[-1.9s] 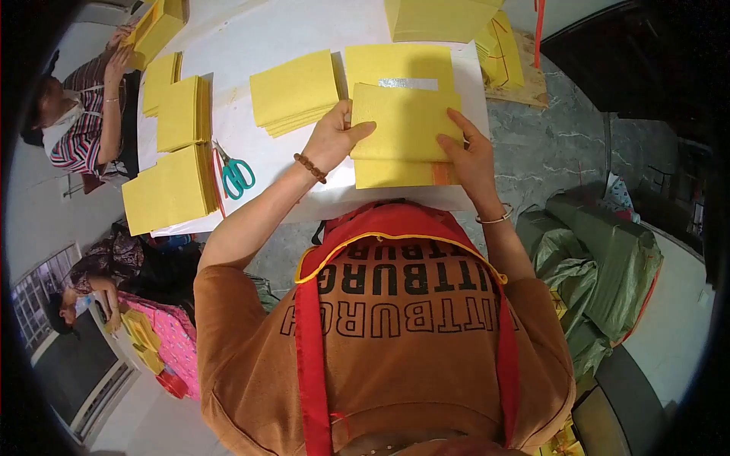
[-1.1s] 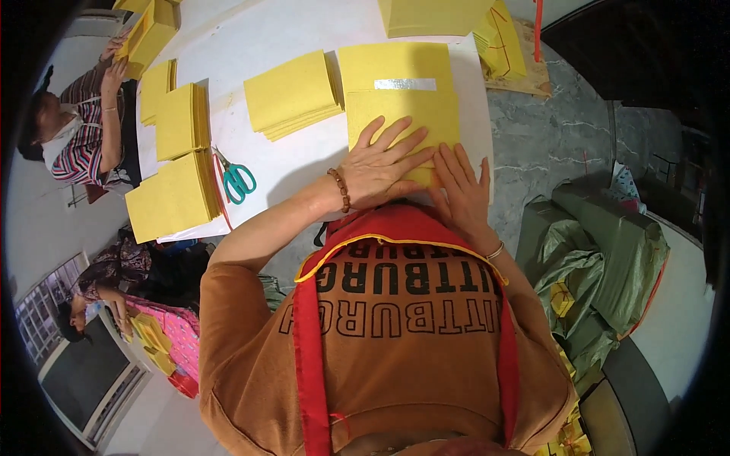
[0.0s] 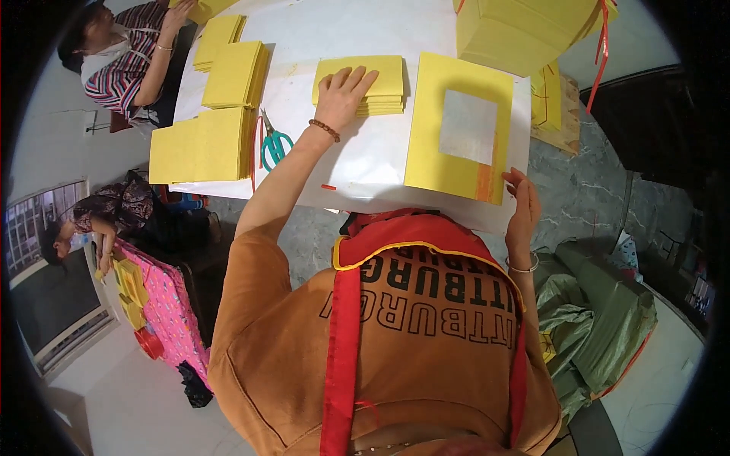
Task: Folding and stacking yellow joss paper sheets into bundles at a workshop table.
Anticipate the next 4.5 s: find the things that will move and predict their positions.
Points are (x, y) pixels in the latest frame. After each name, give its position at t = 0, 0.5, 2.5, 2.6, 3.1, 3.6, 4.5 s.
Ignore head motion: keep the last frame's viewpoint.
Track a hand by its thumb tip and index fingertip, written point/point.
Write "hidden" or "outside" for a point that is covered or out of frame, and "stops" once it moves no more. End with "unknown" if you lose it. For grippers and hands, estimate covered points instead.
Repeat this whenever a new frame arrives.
yellow joss paper packet: (460, 127) (460, 127) (464, 123) (467, 123) (461, 161) (462, 135) (464, 132)
left hand: (354, 91)/(375, 71) (361, 113)/(377, 83) (449, 171)/(455, 162) (431, 177)/(452, 155) (411, 171)/(428, 164) (426, 132)/(423, 136) (452, 137)/(463, 108)
right hand: (523, 181)/(511, 168) (525, 176)/(513, 165) (492, 173)/(492, 161) (490, 170)/(492, 158) (483, 203)/(480, 186) (489, 161)/(500, 133) (488, 152)/(497, 130)

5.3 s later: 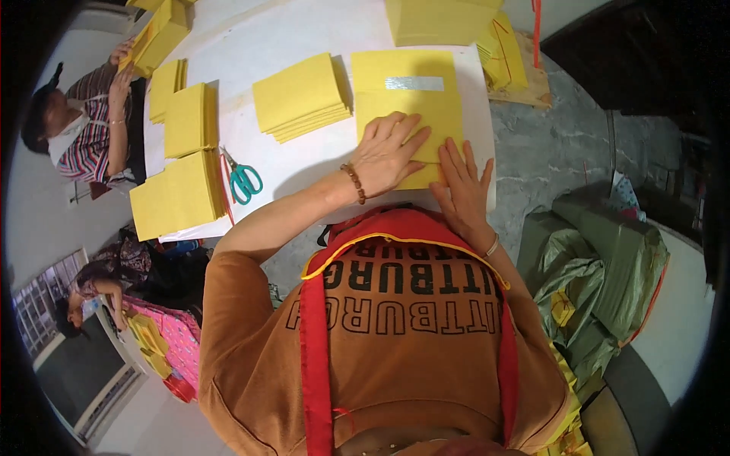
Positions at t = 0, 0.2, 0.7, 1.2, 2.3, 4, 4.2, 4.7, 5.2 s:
yellow joss paper packet: (408, 128) (410, 123) (293, 90) (304, 97) (295, 92) stops
yellow joss paper packet: hidden hidden (411, 115) (411, 115) (410, 110) (409, 111) (410, 119) (413, 135) (411, 134)
left hand: (420, 169)/(429, 130) (418, 158)/(435, 128) (294, 105)/(307, 79) (312, 126)/(322, 95) (418, 178)/(420, 165) (375, 154)/(391, 127) (350, 142)/(381, 124) (371, 154)/(374, 144) (374, 144)/(376, 138)
right hand: (432, 183)/(441, 149) (487, 154)/(474, 131) (491, 152)/(478, 140) (481, 158)/(473, 145) (469, 143)/(454, 140) (452, 150)/(452, 138) (463, 153)/(464, 140) (448, 157)/(445, 144) (447, 147)/(456, 120)

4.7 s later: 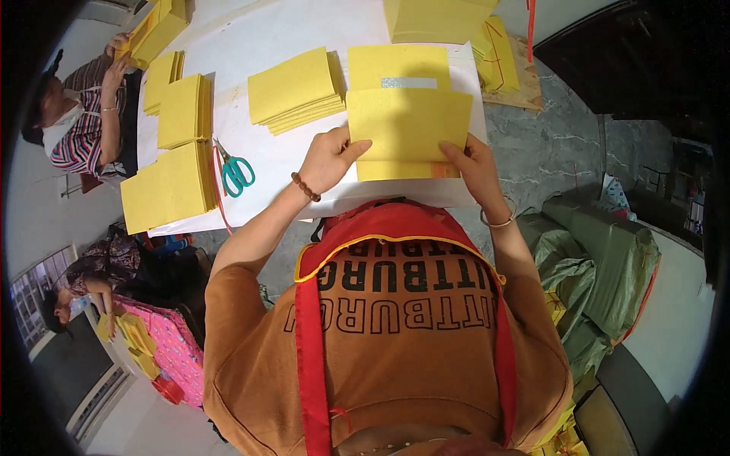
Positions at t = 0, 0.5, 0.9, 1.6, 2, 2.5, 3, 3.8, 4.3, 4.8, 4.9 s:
yellow joss paper packet: (408, 125) (406, 126) (405, 124) (405, 127) (406, 122) (292, 84) (299, 88) (288, 81) stops
left hand: (366, 144)/(368, 135) (369, 135)/(371, 129) (399, 136)/(402, 102) (417, 171)/(428, 132) (404, 144)/(423, 114) (295, 101)/(309, 76) (304, 120)/(313, 83) (405, 174)/(412, 156) (406, 151)/(400, 148) (402, 149)/(400, 145) (389, 157)/(398, 141)
right hand: (442, 148)/(439, 137) (441, 139)/(450, 114) (442, 139)/(449, 118) (427, 185)/(434, 151) (490, 142)/(479, 124) (482, 142)/(470, 133) (468, 142)/(460, 133) (463, 135)/(445, 134) (463, 135)/(444, 134) (446, 147)/(443, 135) (444, 146)/(442, 134)

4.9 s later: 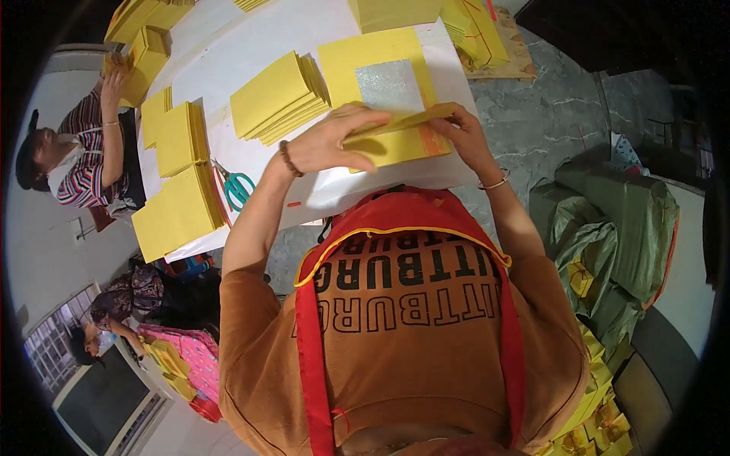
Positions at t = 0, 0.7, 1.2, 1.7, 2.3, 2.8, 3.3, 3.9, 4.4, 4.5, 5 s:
yellow joss paper packet: (382, 90) (391, 108) (383, 107) (382, 107) (382, 110) (338, 88) (280, 96) (275, 95) (268, 91) stops
left hand: (374, 146)/(381, 128) (348, 126)/(347, 129) (350, 118)/(353, 117) (400, 154)/(400, 107) (398, 154)/(402, 116) (353, 108)/(365, 73) (287, 117)/(292, 89) (293, 126)/(285, 83) (393, 164)/(399, 133) (395, 161)/(400, 136) (389, 139)/(386, 139)
right hand: (432, 125)/(428, 114) (423, 127)/(421, 110) (418, 110)/(421, 90) (418, 109)/(421, 93) (418, 162)/(418, 126) (482, 103)/(463, 90) (472, 111)/(455, 106) (459, 114)/(444, 110) (454, 110)/(434, 110) stops

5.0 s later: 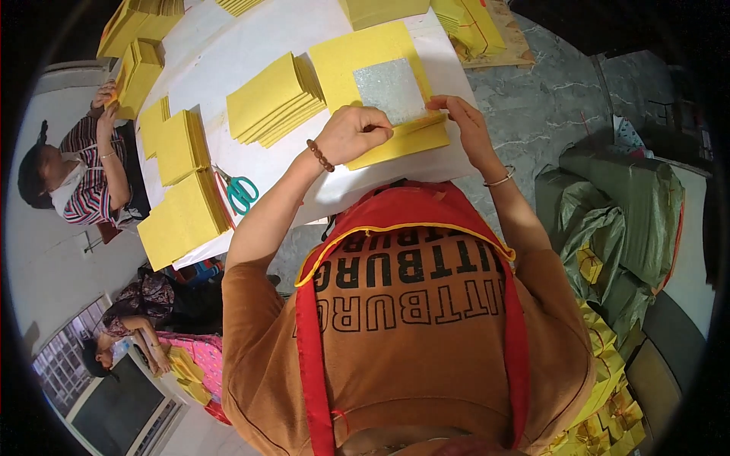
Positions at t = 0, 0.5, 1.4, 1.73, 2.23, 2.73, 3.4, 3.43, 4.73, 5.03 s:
yellow joss paper packet: (374, 83) (374, 85) (376, 88) (390, 126) (389, 105) (386, 103) (382, 102) (382, 102) (373, 97) (253, 86)
left hand: (387, 134)/(384, 134) (385, 129)/(386, 133) (353, 136)/(366, 107) (344, 154)/(365, 135) (353, 122)/(353, 121) (352, 116)/(355, 108) (381, 116)/(378, 86) (391, 116)/(391, 86) (378, 115)/(383, 83) (256, 100)/(256, 72)
right hand: (451, 100)/(432, 102) (451, 100)/(433, 102) (435, 119)/(432, 109) (435, 144)/(426, 129) (426, 111)/(426, 88) (420, 109)/(423, 82) (420, 105)/(422, 81) (419, 105)/(421, 81) (474, 78)/(453, 70) (366, 56)/(354, 47)

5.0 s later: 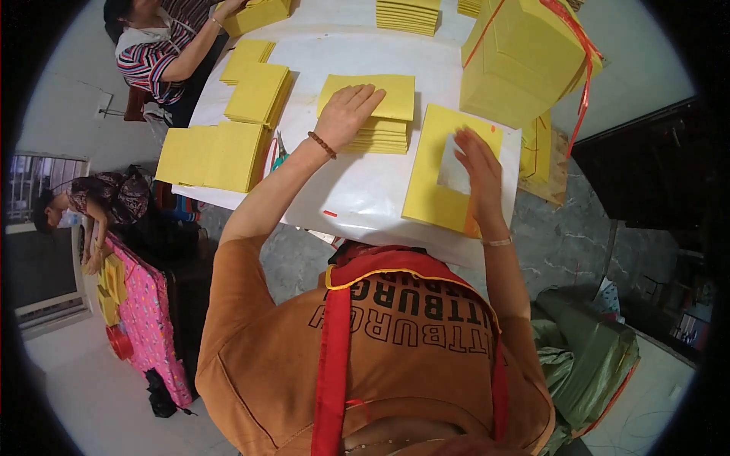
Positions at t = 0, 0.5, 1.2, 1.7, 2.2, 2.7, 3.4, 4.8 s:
yellow joss paper packet: (367, 98) (375, 117) hidden hidden hidden hidden hidden hidden
stack of folded yellow joss paper: (366, 121) (372, 124) (369, 119) (373, 56) (378, 66) (370, 29) (376, 54) (378, 55)
left hand: (364, 110)/(383, 90) (358, 122)/(355, 98) (354, 115)/(358, 117) (359, 75)/(339, 43) (364, 98)/(357, 69) (366, 44)/(342, 30) (374, 79)/(352, 47) (379, 76)/(351, 38)
right hand: (473, 143)/(464, 129) (393, 124)/(406, 108) (393, 120)/(430, 115) (399, 77)/(417, 34) (395, 83)/(407, 52) (390, 56)/(387, 50) (383, 81)/(396, 48) (381, 80)/(393, 54)

